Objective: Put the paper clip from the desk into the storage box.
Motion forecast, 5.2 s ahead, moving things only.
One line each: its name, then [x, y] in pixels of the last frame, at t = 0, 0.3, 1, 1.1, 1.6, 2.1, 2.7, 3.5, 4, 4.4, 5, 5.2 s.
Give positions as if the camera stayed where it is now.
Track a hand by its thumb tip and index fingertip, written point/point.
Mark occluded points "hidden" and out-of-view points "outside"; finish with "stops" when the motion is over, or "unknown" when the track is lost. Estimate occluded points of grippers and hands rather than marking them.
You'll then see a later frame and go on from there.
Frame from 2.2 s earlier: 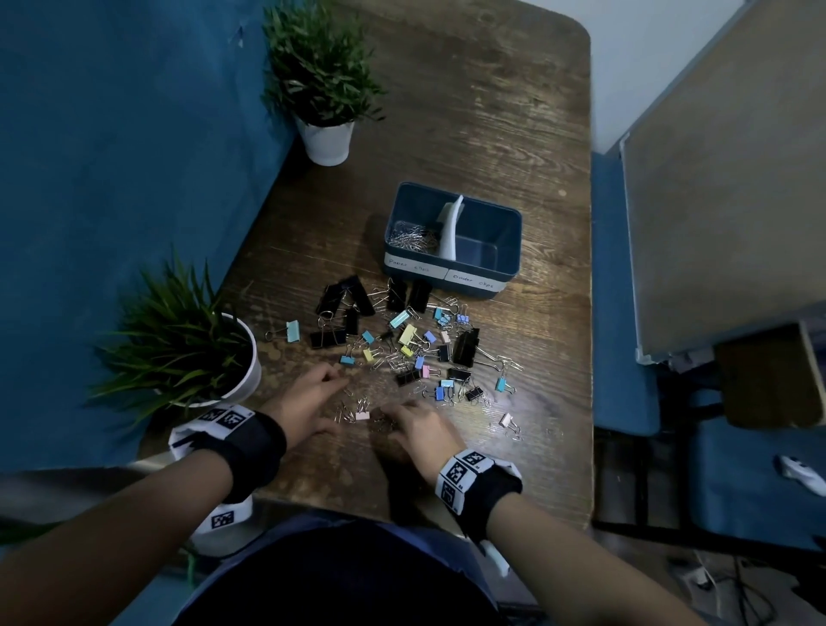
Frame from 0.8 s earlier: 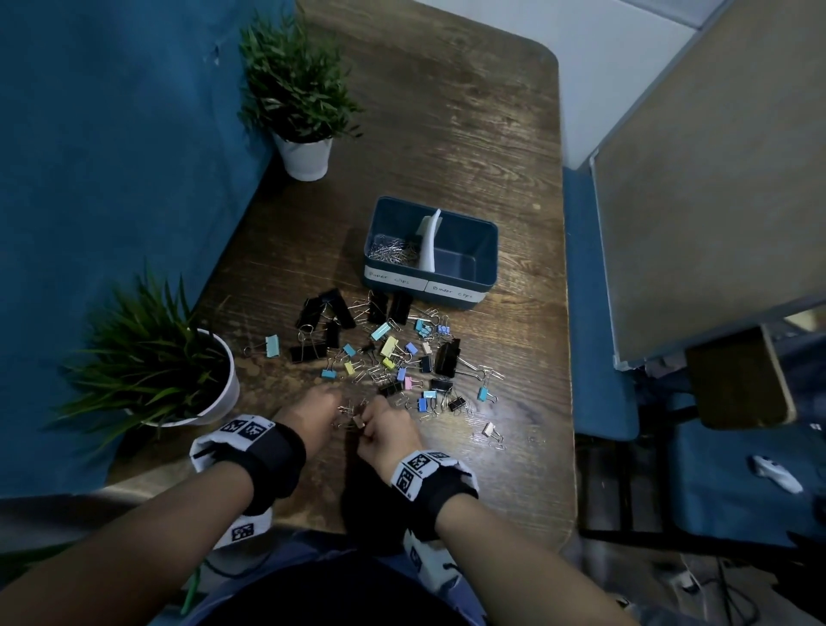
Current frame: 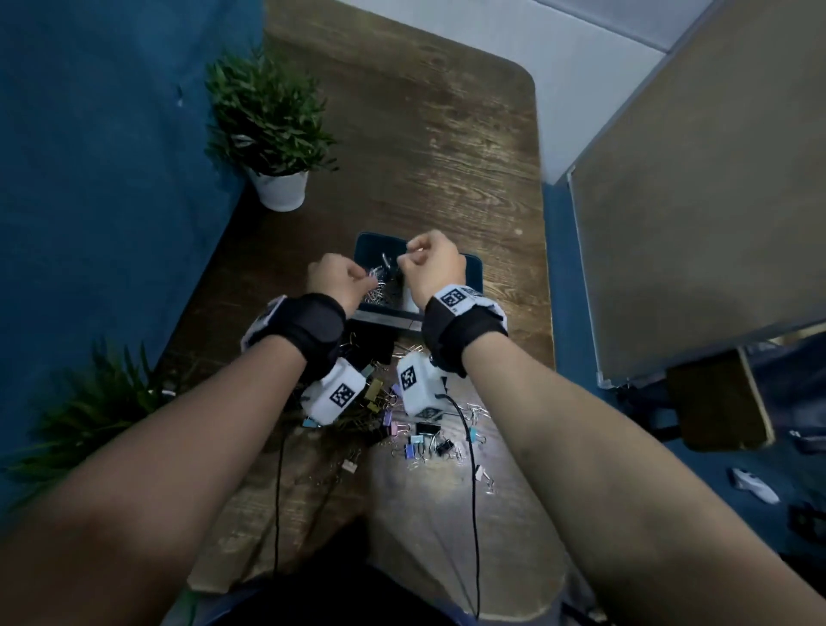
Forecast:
small bunch of silver paper clips: hidden hidden hidden hidden hidden [331, 467] [331, 467] [338, 453] [338, 441] [339, 431] stops
left hand: [375, 276]/[364, 277] [349, 317]/[345, 321] [345, 458]/[345, 434] [345, 486]/[344, 442] [331, 478]/[336, 448] [321, 474]/[323, 461] [305, 465]/[317, 456] [335, 464]/[346, 449] [335, 457]/[336, 463] [329, 446]/[335, 441] [335, 433]/[344, 431] [337, 433]/[334, 426]
right hand: [405, 256]/[407, 251] [376, 365]/[369, 352] [400, 451]/[391, 442] [393, 447]/[370, 431] [376, 445]/[362, 420] [384, 453]/[361, 430] [382, 455]/[374, 433] [378, 439]/[367, 419] [388, 441]/[369, 423] [377, 445]/[363, 425] [382, 439]/[364, 407] [369, 443]/[367, 416]

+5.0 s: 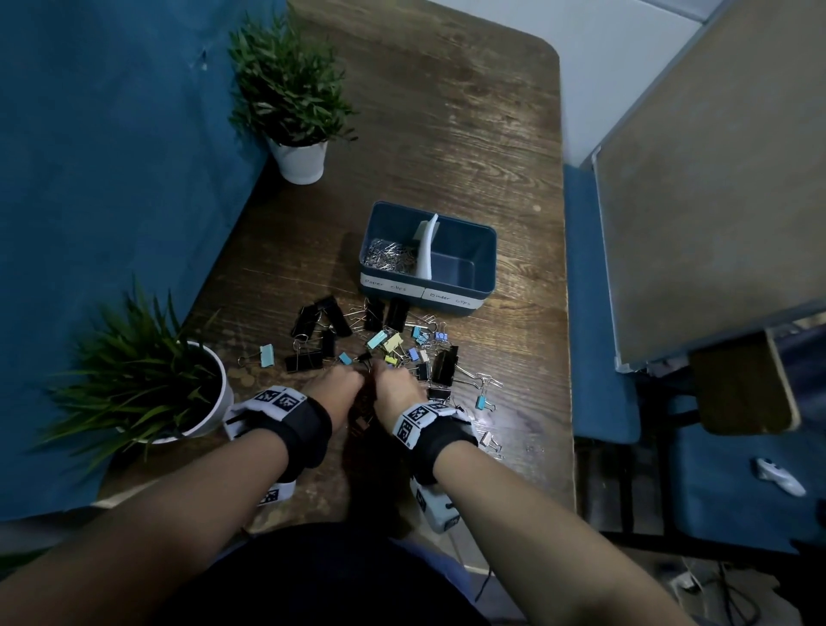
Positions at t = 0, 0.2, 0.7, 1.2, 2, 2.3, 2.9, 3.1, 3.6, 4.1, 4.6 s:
small bunch of silver paper clips: [353, 390] [353, 390] [357, 276] [393, 250] hidden hidden hidden hidden hidden hidden hidden
left hand: [348, 393]/[357, 392] [350, 394]/[347, 388] [360, 281]/[356, 277] [390, 255]/[388, 250] [362, 431]/[358, 432] [355, 429]/[354, 438] [341, 420]/[342, 425] [339, 423]/[342, 429] [349, 397]/[348, 393] [332, 391]/[332, 391] [357, 350]/[382, 322]
right hand: [393, 402]/[376, 371] [380, 405]/[380, 381] [411, 294]/[410, 281] [414, 272]/[423, 258] [424, 468]/[413, 449] [430, 467]/[413, 452] [421, 473]/[409, 441] [416, 477]/[410, 442] [391, 368]/[385, 357] [419, 369]/[410, 372] [428, 319]/[420, 321]

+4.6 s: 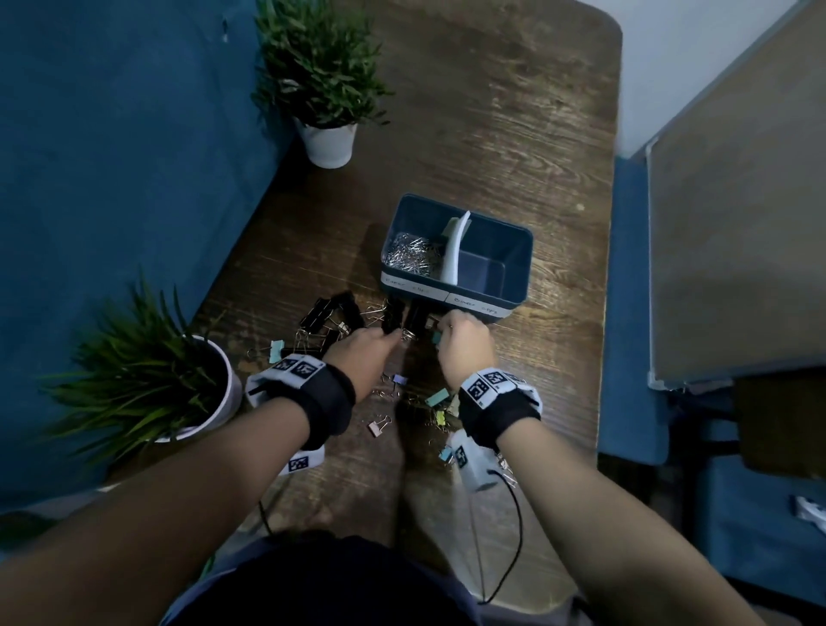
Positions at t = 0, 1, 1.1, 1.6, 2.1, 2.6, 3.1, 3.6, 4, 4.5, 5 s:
large black binder clip: [417, 316] [417, 316] [425, 330] [432, 314] [451, 320] [469, 326] [469, 326] [490, 337] [498, 348] stops
left hand: [371, 354]/[400, 326] [373, 363]/[385, 361] [380, 362]/[389, 362] [393, 369]/[400, 374] [373, 356]/[379, 351] [363, 355]/[378, 335] [367, 356]/[383, 340] [368, 355]/[384, 342] [359, 355]/[377, 339] [374, 388]/[379, 375] [376, 388]/[374, 376]
right hand: [450, 326]/[441, 327] [459, 378]/[448, 365] [444, 381]/[434, 374] [458, 344]/[443, 338] [434, 336]/[422, 335] [474, 363]/[445, 328] [444, 368]/[433, 348] [475, 361]/[466, 350] [455, 364]/[441, 328] [405, 385]/[403, 371] [410, 383]/[406, 368]

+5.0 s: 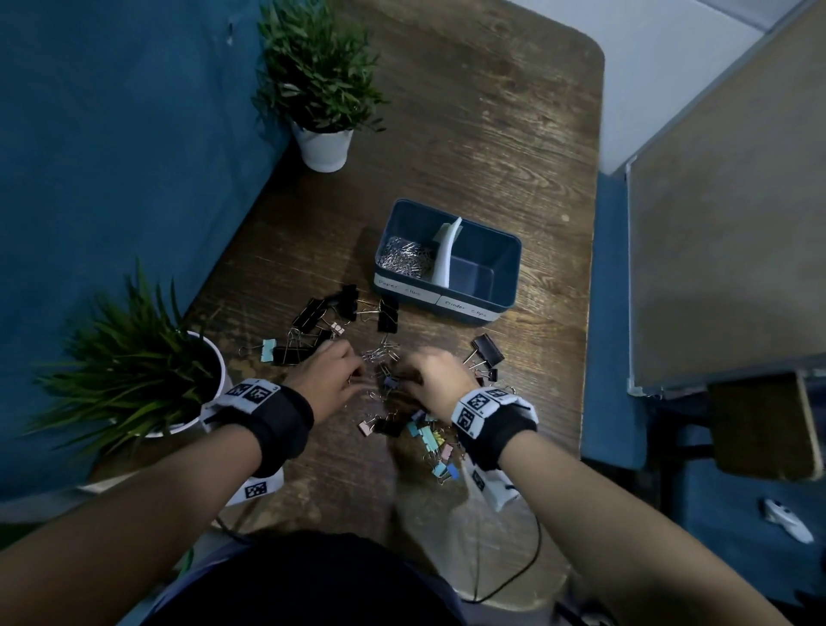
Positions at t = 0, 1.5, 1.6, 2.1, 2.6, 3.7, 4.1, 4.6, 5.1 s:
bunch of silver paper clips: [382, 355] [382, 355] [382, 355] [382, 355] [391, 354] hidden hidden [422, 231] [421, 235]
left hand: [368, 387]/[365, 375] [344, 357]/[354, 344] [351, 366]/[358, 349] [377, 397]/[388, 364] [369, 382]/[372, 368] [366, 396]/[383, 365] [363, 374]/[358, 370] [396, 255]/[385, 275] [415, 254]/[392, 246]
right hand: [401, 382]/[398, 368] [398, 388]/[370, 355] [394, 383]/[364, 344] [433, 388]/[428, 360] [395, 397]/[383, 361] [408, 383]/[395, 364] [406, 382]/[396, 359] [434, 241]/[436, 234] [433, 313]/[427, 296]

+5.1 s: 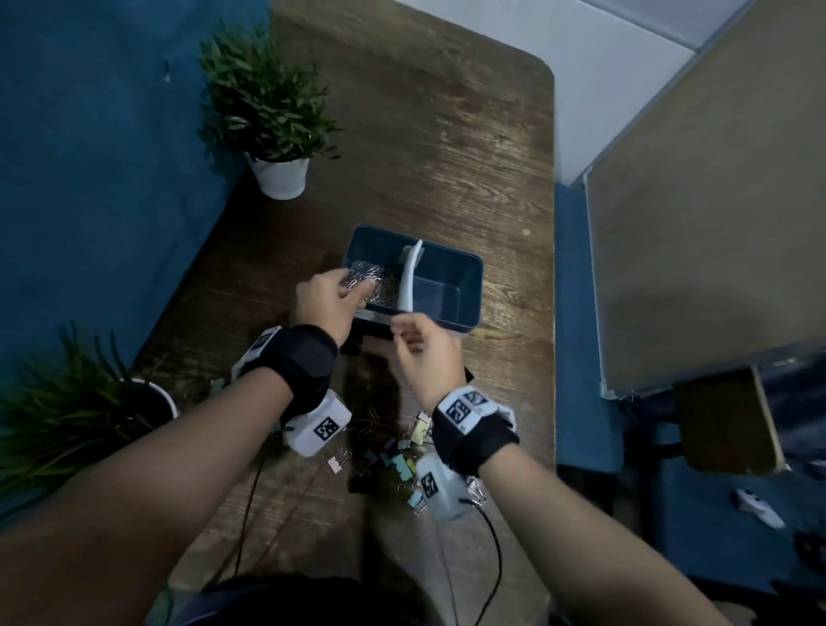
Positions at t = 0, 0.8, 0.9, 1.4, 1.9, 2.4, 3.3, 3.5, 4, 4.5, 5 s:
left hand: [376, 280]/[353, 273] [337, 416]/[350, 411] [332, 416]/[347, 416] [329, 430]/[338, 410] [356, 279]/[354, 262] [289, 395]/[293, 381] [270, 454]/[265, 443] [280, 464]/[276, 442] [271, 419]/[284, 388] [277, 404]/[287, 396] [281, 418]/[281, 416]
right hand: [397, 340]/[391, 322] [378, 421]/[361, 410] [375, 420]/[361, 407] [366, 428]/[373, 391] [395, 275]/[398, 264] [328, 394]/[312, 378] [330, 429]/[321, 414] [327, 440]/[299, 426] [306, 420]/[298, 404] [312, 434]/[308, 403] [314, 442]/[319, 410]

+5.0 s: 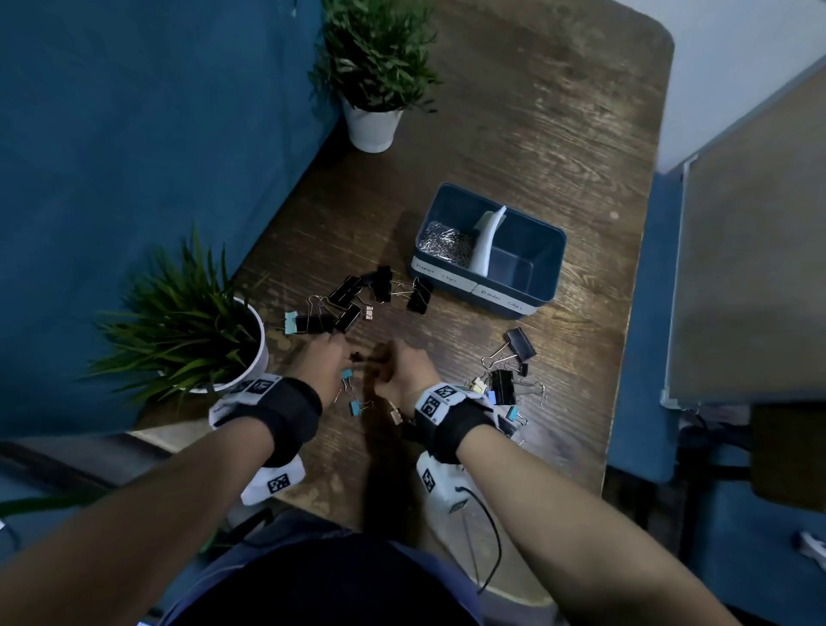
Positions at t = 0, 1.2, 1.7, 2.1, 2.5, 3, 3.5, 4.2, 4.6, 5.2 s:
silver paper clip: hidden hidden hidden hidden hidden [416, 362] [422, 339] [476, 247] hidden hidden
left hand: [347, 359]/[346, 357] [444, 212]/[446, 209] [336, 377]/[333, 374] [342, 395]/[337, 393] [318, 402]/[327, 393] [313, 429]/[319, 412] [328, 371]/[329, 368] [414, 260]/[415, 261] [428, 270]/[433, 268] [441, 428]/[455, 406]
right hand: [373, 386]/[380, 358] [471, 221]/[477, 217] [390, 367]/[384, 357] [373, 376]/[369, 353] [380, 385]/[382, 354] [412, 375]/[411, 355] [417, 345]/[417, 328] [481, 250]/[482, 238] [501, 287]/[504, 275] [471, 444]/[478, 425]

